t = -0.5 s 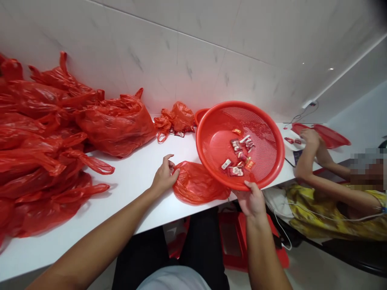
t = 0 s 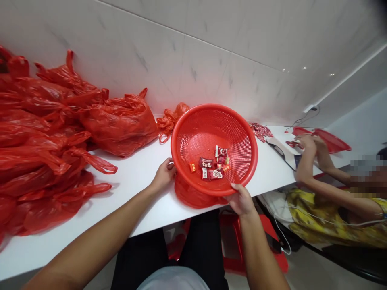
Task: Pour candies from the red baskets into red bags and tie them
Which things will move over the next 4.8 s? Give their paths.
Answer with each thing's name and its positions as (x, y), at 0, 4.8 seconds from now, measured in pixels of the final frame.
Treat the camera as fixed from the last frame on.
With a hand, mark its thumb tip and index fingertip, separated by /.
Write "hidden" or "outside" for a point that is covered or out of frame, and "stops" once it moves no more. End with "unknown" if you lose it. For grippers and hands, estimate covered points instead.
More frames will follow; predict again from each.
large red plastic basket: (214, 150) (274, 167)
batch of wrapped candies: (213, 164) (191, 190)
left hand: (183, 167)/(180, 162) (165, 159)/(167, 156)

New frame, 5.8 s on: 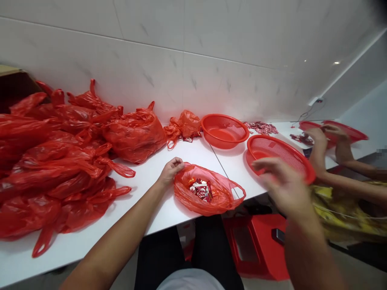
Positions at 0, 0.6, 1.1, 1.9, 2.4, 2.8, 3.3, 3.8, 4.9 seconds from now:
red plastic bag: (206, 190) (212, 184) (209, 170) (208, 187) (195, 199) (195, 197) (197, 192) (195, 194) (204, 190)
batch of wrapped candies: (201, 189) (205, 180) hidden hidden hidden hidden hidden hidden hidden
left hand: (186, 165)/(182, 163) (169, 160)/(170, 150) (201, 140)/(199, 130) (206, 177)/(200, 151) (197, 162)/(204, 165) (203, 172)/(200, 173) (170, 176)/(167, 179) (185, 177)/(181, 173) (209, 198)/(206, 184)
right hand: (244, 182)/(248, 166) (258, 168)/(257, 172) (225, 151)/(225, 128) (206, 148)/(198, 164) (211, 169)/(197, 155) (210, 174)/(204, 155) (231, 189)/(229, 199) (227, 181)/(226, 196) (209, 174)/(213, 188)

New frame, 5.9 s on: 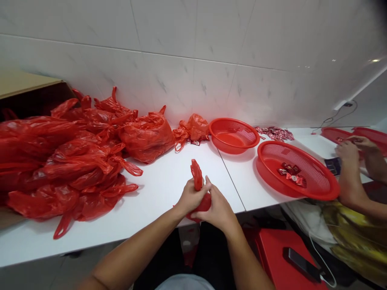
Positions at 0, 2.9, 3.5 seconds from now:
red plastic bag: (201, 200) (92, 110) (92, 110)
left hand: (210, 186)/(201, 189) (150, 109)/(139, 103) (166, 152)/(164, 148)

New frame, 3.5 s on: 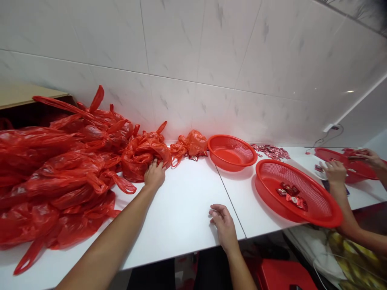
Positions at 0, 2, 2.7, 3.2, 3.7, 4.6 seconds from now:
red plastic bag: (178, 150) (189, 167) (193, 172) (196, 182) (189, 187) (195, 183)
left hand: (164, 167)/(163, 162) (184, 180)/(180, 176) (182, 185)/(189, 184) (187, 183)/(188, 183) (187, 185)/(186, 171) (189, 190)/(189, 175)
right hand: (213, 211)/(212, 209) (216, 169)/(214, 171) (194, 177)/(192, 177) (195, 187)/(200, 176) unknown

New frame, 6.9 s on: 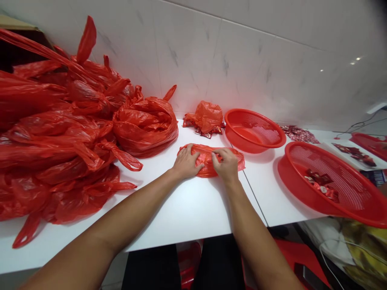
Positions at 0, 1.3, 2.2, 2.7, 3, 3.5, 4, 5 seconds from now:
red plastic bag: (208, 160) (207, 163) (206, 165) (207, 166) (208, 165) (223, 182) (226, 186) (220, 184)
left hand: (203, 166)/(199, 157) (206, 174)/(201, 149) (205, 177)/(203, 154) (206, 177)/(204, 154) (208, 177)/(205, 156) (214, 196)/(209, 169) (208, 172)/(207, 165) (190, 171)/(193, 168)
right hand: (214, 154)/(211, 153) (207, 169)/(214, 149) (207, 170)/(210, 156) (204, 174)/(213, 155) (204, 174)/(213, 155) (254, 183)/(257, 179) (343, 198)/(333, 197) unknown

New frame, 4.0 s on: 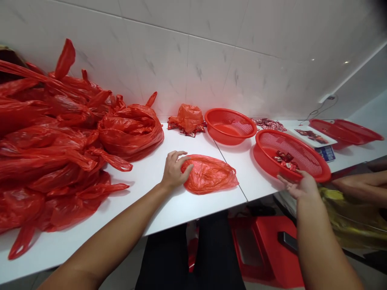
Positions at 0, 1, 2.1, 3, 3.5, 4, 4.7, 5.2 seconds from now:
large red plastic basket: (291, 157) hidden (229, 147) (272, 154) (300, 159) stops
red plastic bag: (209, 175) (206, 176) (204, 186) (203, 185) (205, 187) (207, 184) (223, 203) (225, 195)
batch of wrapped candies: (286, 161) hidden (198, 177) (198, 177) (198, 177) (201, 177) hidden hidden
left hand: (192, 165)/(191, 160) (178, 168)/(180, 166) (174, 163)/(180, 165) (172, 158)/(177, 159) (180, 159)/(179, 158) (172, 157)/(173, 156) (171, 146)/(165, 137) (228, 153)/(230, 146)

